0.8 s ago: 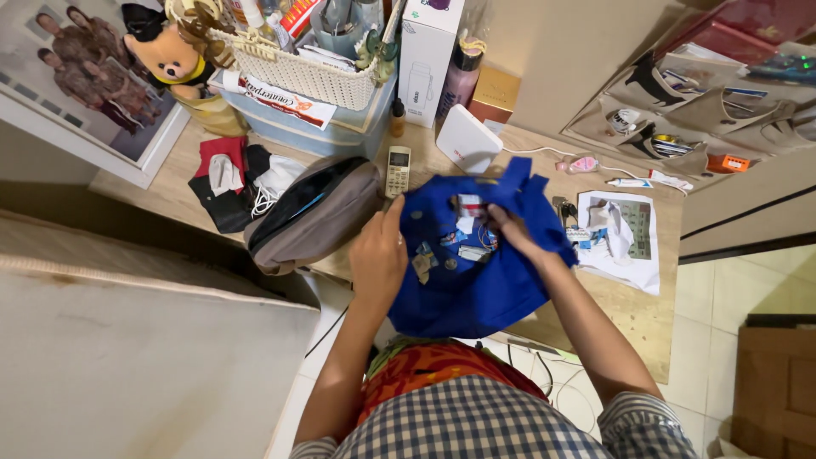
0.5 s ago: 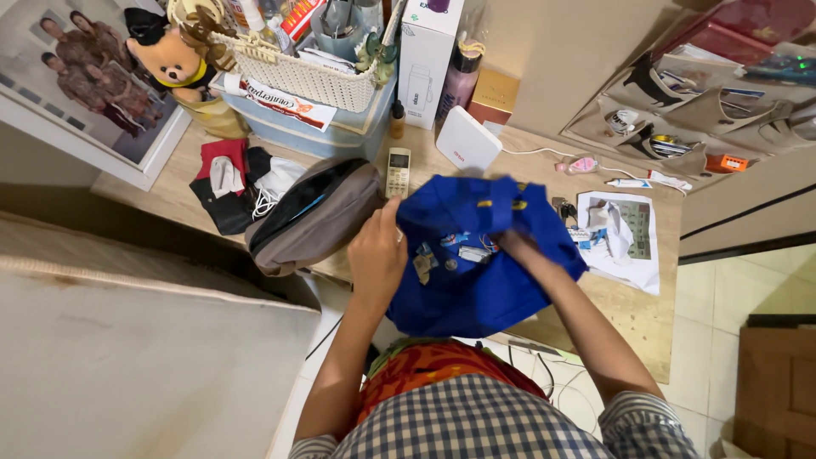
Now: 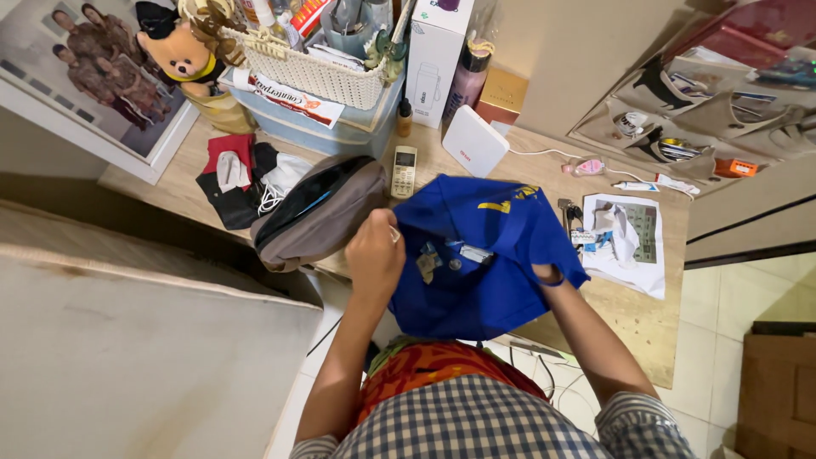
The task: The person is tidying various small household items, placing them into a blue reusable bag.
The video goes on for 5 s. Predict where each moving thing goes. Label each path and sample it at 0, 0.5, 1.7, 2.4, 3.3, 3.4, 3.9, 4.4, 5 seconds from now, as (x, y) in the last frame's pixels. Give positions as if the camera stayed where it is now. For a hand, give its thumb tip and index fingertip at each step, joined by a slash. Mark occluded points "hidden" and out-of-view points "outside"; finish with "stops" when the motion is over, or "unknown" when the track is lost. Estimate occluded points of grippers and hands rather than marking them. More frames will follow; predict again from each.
blue reusable bag: (479, 259) (475, 257) (473, 255) (466, 255) (454, 252) (453, 254) (455, 250) (469, 254) (458, 258)
bunch of blue candy wrappers: hidden hidden hidden hidden hidden hidden (457, 243) (482, 229) (565, 268)
left hand: (393, 227)/(390, 215) (383, 232)/(389, 208) (384, 234)/(386, 205) (374, 237)/(376, 208) (400, 263)/(353, 215) (398, 268)/(352, 217) (385, 263)/(364, 194) (403, 261)/(386, 188) (407, 255)/(381, 183)
right hand: (529, 222)/(519, 202) (455, 245)/(449, 233) (453, 234)/(452, 232) (454, 216)/(447, 211) (428, 257)/(414, 241) (426, 260)/(417, 242) (469, 208)/(449, 197) (475, 210)/(471, 199) (544, 251)/(530, 237)

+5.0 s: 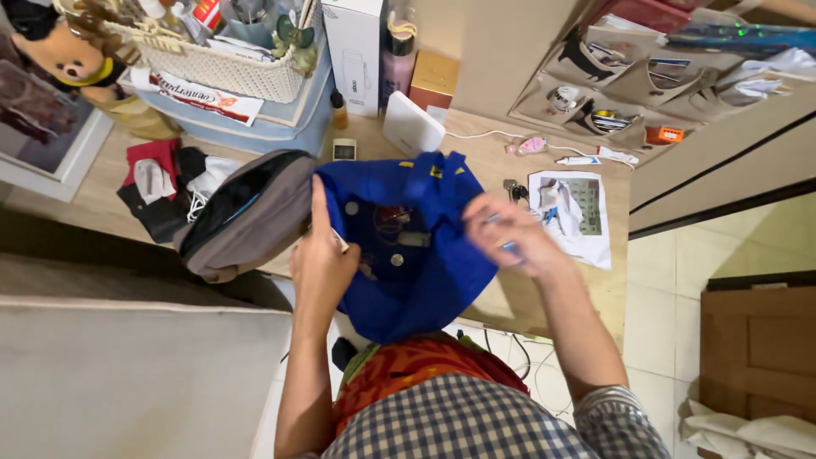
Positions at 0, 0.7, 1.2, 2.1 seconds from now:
blue reusable bag: (402, 246) (404, 239) (412, 231) (418, 231)
bunch of blue candy wrappers: (507, 245) (536, 201) stops
left hand: (349, 248)/(310, 175) (351, 265)/(303, 192) (344, 275)/(362, 230) (345, 279)/(326, 217)
right hand: (487, 230)/(472, 217) (441, 241)/(427, 246) (425, 176)/(427, 174) (432, 188)/(432, 180)

